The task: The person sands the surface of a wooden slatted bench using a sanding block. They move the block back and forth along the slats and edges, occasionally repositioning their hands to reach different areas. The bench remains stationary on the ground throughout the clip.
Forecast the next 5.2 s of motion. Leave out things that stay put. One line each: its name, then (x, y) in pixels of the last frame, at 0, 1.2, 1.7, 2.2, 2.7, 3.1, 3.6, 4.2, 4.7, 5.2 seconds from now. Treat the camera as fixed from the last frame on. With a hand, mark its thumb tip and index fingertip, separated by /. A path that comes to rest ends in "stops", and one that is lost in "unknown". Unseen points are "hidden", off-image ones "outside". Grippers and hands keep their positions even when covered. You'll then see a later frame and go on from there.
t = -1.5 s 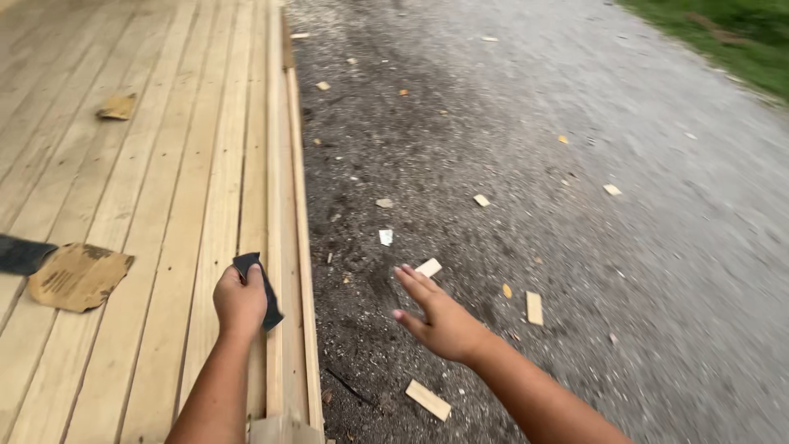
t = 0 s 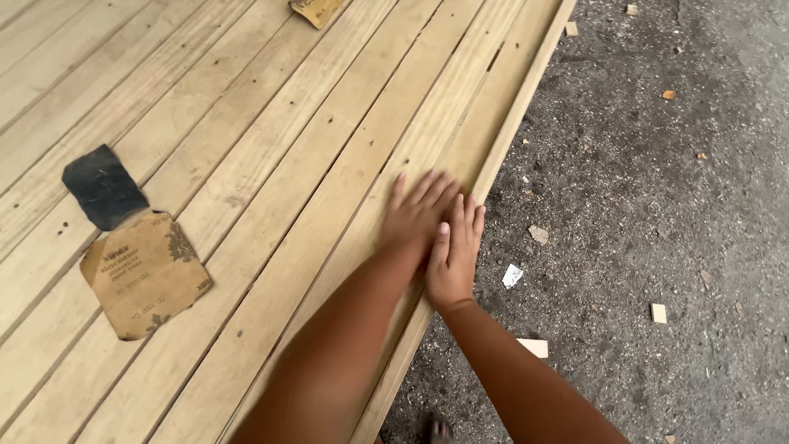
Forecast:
small sandpaper piece, tan with a black side: hidden (415, 227) (410, 209) (364, 314) (372, 263) (365, 323) outside outside (322, 367) outside
left hand: (446, 221)/(453, 181) (415, 249)/(411, 207) (416, 228)/(412, 193) (368, 330)/(364, 284) (337, 290)/(322, 253) outside outside outside outside outside
right hand: (444, 226)/(460, 197) (436, 167)/(438, 136) (430, 170)/(438, 137) (427, 167)/(436, 138) (399, 197)/(397, 150) (350, 325)/(312, 337) outside outside (364, 361)/(342, 387) outside

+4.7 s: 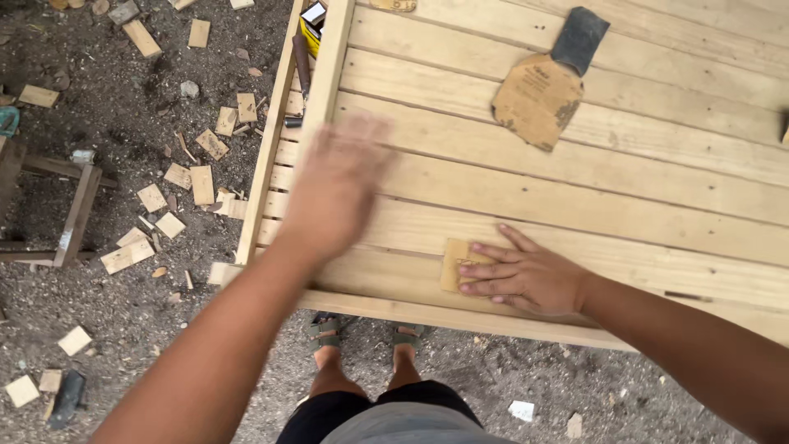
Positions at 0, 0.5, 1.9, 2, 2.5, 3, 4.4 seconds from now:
small sandpaper piece, tan with a black side: (462, 265) (377, 263) (329, 254) (311, 246) (319, 234) (346, 252) (368, 127)
left hand: (354, 180)/(376, 139) (276, 179)/(273, 200) (273, 176)/(270, 199) (274, 177)/(270, 201) (277, 177)/(273, 194) (280, 178)/(276, 201) (317, 145)/(315, 147)
right hand: (484, 301)/(451, 290) (414, 291)/(380, 285) (368, 284)/(334, 274) (348, 281)/(314, 271) (349, 276)/(316, 257) (381, 271)/(355, 263) (342, 155)/(350, 116)

